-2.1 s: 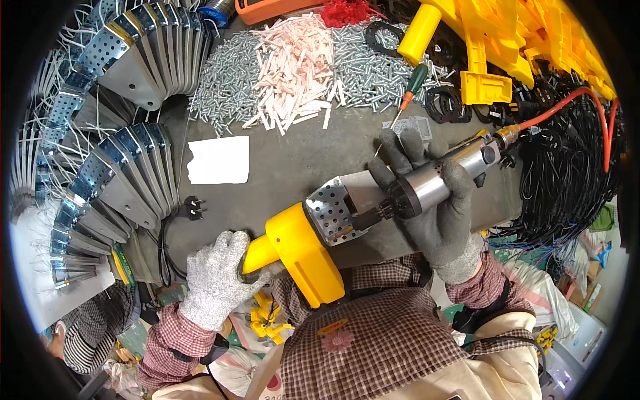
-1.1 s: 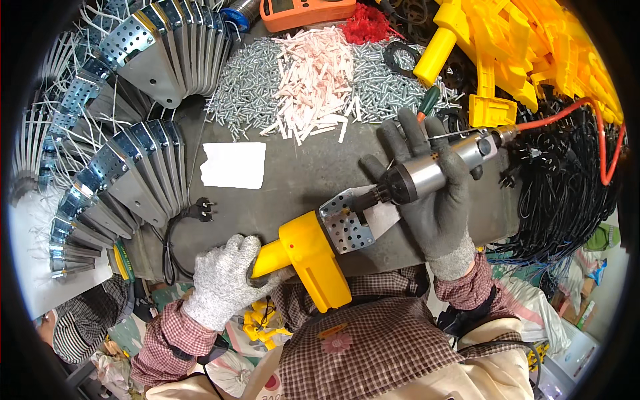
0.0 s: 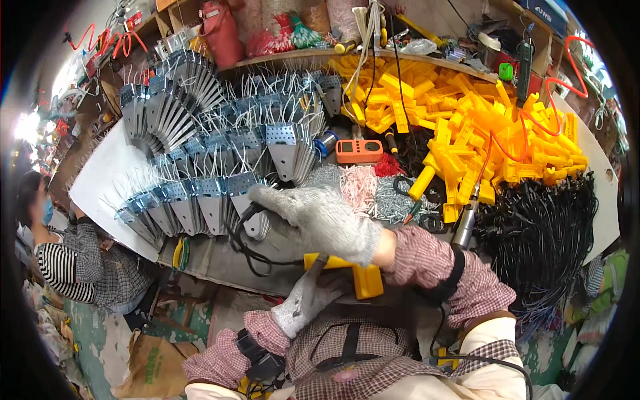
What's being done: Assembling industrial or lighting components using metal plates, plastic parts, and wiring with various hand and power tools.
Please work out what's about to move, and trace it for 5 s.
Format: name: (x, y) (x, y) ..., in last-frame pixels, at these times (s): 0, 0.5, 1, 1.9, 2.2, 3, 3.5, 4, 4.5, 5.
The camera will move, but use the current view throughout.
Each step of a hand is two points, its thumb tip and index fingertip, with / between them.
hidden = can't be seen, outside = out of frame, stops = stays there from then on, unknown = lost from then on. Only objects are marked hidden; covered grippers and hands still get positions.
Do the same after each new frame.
assembled yellow heating tool with cord: (362, 274) (366, 266) (350, 244) (350, 244) (350, 244) (354, 245) (363, 245) (242, 319) (230, 369) hidden
white sheet of green stickers: (307, 221) (307, 221) (306, 218) (321, 192) (323, 192) (307, 186) stops
metal heating plate with perforated bracket: (248, 203) (248, 203) (248, 203) (248, 203) (248, 203) (248, 203) (248, 203) (248, 203) (248, 203) (276, 240)
left hand: (324, 261)/(338, 261) (419, 244)/(404, 239) (319, 239)/(307, 231) (319, 201)/(321, 200) (325, 205)/(327, 205) (343, 321)/(354, 291) (386, 236)/(376, 206) (268, 323)/(260, 298) (233, 365)/(221, 353) (244, 221)/(246, 205)
right hand: (276, 219)/(253, 193) (395, 120)/(398, 110) (367, 140)/(369, 139) (337, 179)/(340, 150) (332, 204)/(331, 188) (346, 227)/(343, 221) (368, 152)/(361, 147) (331, 299)/(305, 283) (334, 310)/(324, 296) (409, 242)/(410, 242)

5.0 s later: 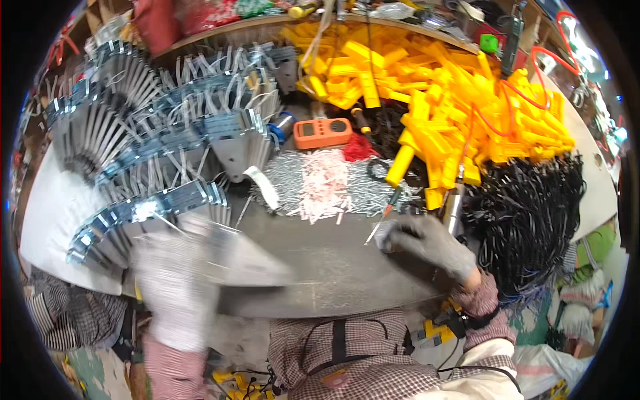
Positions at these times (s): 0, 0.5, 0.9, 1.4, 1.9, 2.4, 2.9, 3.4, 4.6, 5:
metal heating plate with perforated bracket: (238, 258) (345, 269) (332, 273) (358, 265) (350, 271) (343, 274) (362, 267) (354, 275) (340, 281) (339, 280)
yellow plastic housing half: hidden hidden hidden hidden hidden (304, 286) (278, 289) (303, 284) (309, 298) (311, 297)
black gasket ring: hidden hidden (279, 281) (290, 291) (315, 281) (317, 277) hidden hidden hidden hidden
left hand: (195, 249)/(193, 228) (347, 297)/(313, 245) (300, 295)/(291, 251) (314, 310)/(299, 258) (333, 313)/(318, 249) (311, 281)/(288, 261) (269, 261)/(269, 259) (316, 326)/(322, 266) (317, 337)/(335, 285) (320, 338)/(338, 283)
right hand: (394, 240)/(394, 238) (369, 169)/(374, 165) (320, 279)/(315, 252) (314, 299)/(301, 277) (453, 143)/(455, 136) (362, 299)/(362, 256) (308, 298)/(298, 260) (379, 191)/(382, 186) (340, 275)/(339, 266) (338, 276)/(329, 262)

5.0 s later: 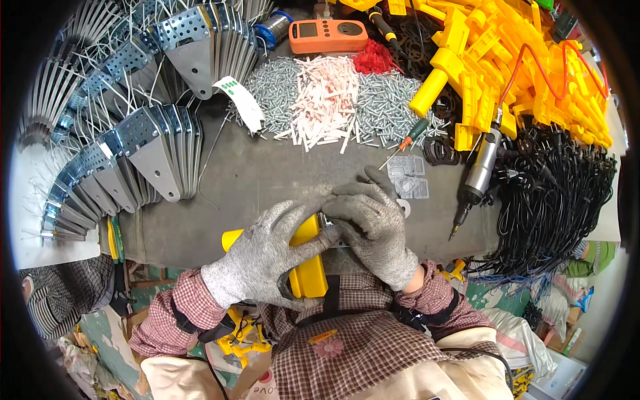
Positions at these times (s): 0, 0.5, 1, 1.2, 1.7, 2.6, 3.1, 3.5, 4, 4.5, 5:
silver pneumatic screwdriver: (482, 166) (482, 166) (482, 166) (482, 166) (482, 166) (426, 187) (419, 191) (429, 200) (423, 199) (464, 175) (485, 164)
metal heating plate with perforated bracket: (340, 226) (360, 218) (352, 215) (356, 211) (364, 210) (359, 220) (355, 222) (354, 210) (350, 210) (371, 205) (309, 233)
yellow plastic housing half: (303, 250) (304, 248) (305, 254) (307, 255) (310, 252) (311, 252) (310, 253) (311, 258) (313, 259) (286, 248) (345, 259)
black gasket ring: hidden (321, 224) hidden hidden hidden (324, 224) (323, 229) hidden hidden hidden (335, 242)
left hand: (313, 300)/(338, 234) (313, 292)/(341, 235) (313, 295)/(328, 218) (313, 299)/(327, 217) (320, 298)/(341, 231) (319, 294)/(339, 237) (322, 300)/(340, 240) (328, 295)/(326, 218) (330, 296)/(329, 218) (363, 264)/(337, 213) (347, 150)/(360, 142)
right hand: (339, 222)/(328, 205) (380, 155)/(373, 140) (355, 236)/(347, 226) (348, 248)/(342, 239) (336, 264)/(331, 250) (457, 167)/(453, 148) (445, 170)/(442, 153) (454, 179)/(451, 157) (448, 179)/(444, 153) (476, 158)/(460, 143) (365, 278)/(343, 251)

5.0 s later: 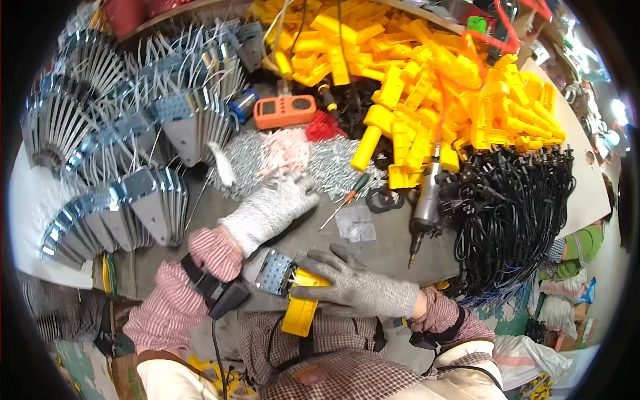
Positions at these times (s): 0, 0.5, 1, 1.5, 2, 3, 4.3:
metal heating plate with perforated bracket: (268, 271) (278, 254) (278, 254) (278, 254) (262, 261) (262, 254) (262, 254)
yellow plastic housing half: (304, 295) (318, 247) (318, 247) (318, 247) (303, 262) (300, 272) (300, 272)
black gasket ring: (291, 279) (294, 247) (294, 247) (294, 247) (275, 260) (276, 266) (276, 266)
black power cord with plug: hidden hidden hidden (452, 154) (396, 184) (393, 161) (395, 163)
left hand: (299, 207)/(310, 200) (299, 208)/(304, 201) (303, 199)/(315, 188) (276, 228)/(278, 220) (258, 249)/(264, 244) (287, 214)/(289, 206) (289, 208)/(291, 199)
right hand: (324, 310)/(301, 287) (509, 200)/(509, 192) (525, 196)/(535, 175) (448, 175)/(439, 175) (357, 307)/(342, 298) (318, 225)/(323, 214) (318, 211)/(315, 203)

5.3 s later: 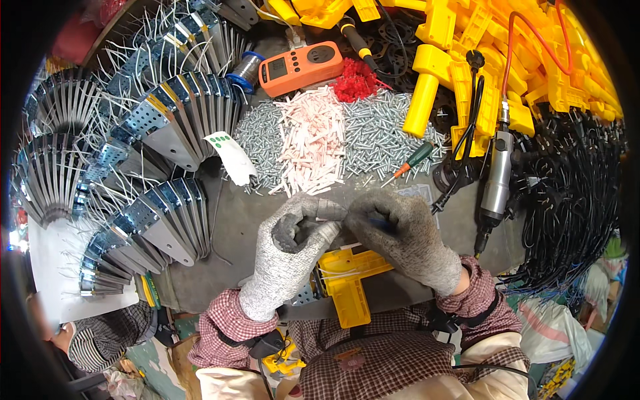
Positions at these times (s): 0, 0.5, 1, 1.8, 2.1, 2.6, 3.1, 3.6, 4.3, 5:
short red wire: hidden hidden hidden hidden hidden (358, 84) (366, 227) (308, 230) (334, 247) (347, 244)
left hand: (333, 228)/(334, 210) (333, 219)/(337, 203) (341, 229)/(347, 216) (355, 192)/(357, 165) (244, 247)/(259, 250) (346, 101)/(349, 87) (336, 263)/(360, 257) (317, 242)/(310, 228) (344, 290)/(343, 278) (340, 254)/(335, 226)
right hand: (351, 224)/(347, 208) (356, 235)/(341, 183) (366, 227)/(348, 183) (361, 213)/(346, 184) (380, 193)/(372, 186) (376, 190)/(365, 202) (377, 197)/(366, 192) (366, 263)/(354, 238) (363, 237)/(362, 225) (364, 229)/(359, 219)

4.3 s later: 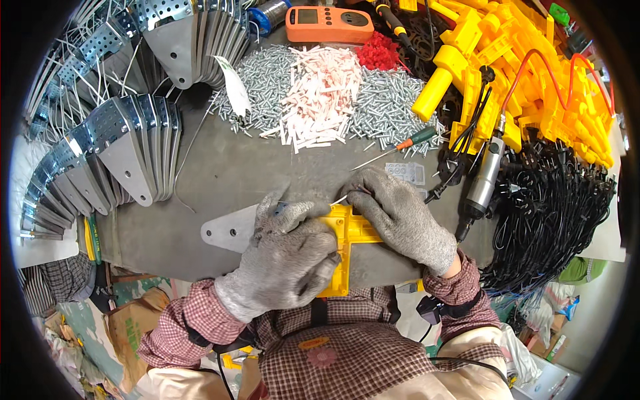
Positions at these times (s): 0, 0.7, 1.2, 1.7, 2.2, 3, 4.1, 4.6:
short red wire: (322, 208) (342, 203) (339, 198) (341, 204) (320, 216) hidden (312, 208) (316, 203)
left hand: (326, 259)/(328, 244) (332, 215)/(334, 181) (332, 213)/(332, 191) (336, 213)/(336, 197) (330, 235)/(331, 194) (339, 231)/(347, 197) (320, 215)/(343, 180) (315, 215)/(322, 165)
right hand: (354, 202)/(352, 191) (361, 191)/(354, 182) (349, 199)/(345, 195) (351, 210)/(347, 196) (351, 219)/(345, 203) (352, 238)/(347, 201) (349, 227)/(338, 197) (341, 209)/(340, 198)

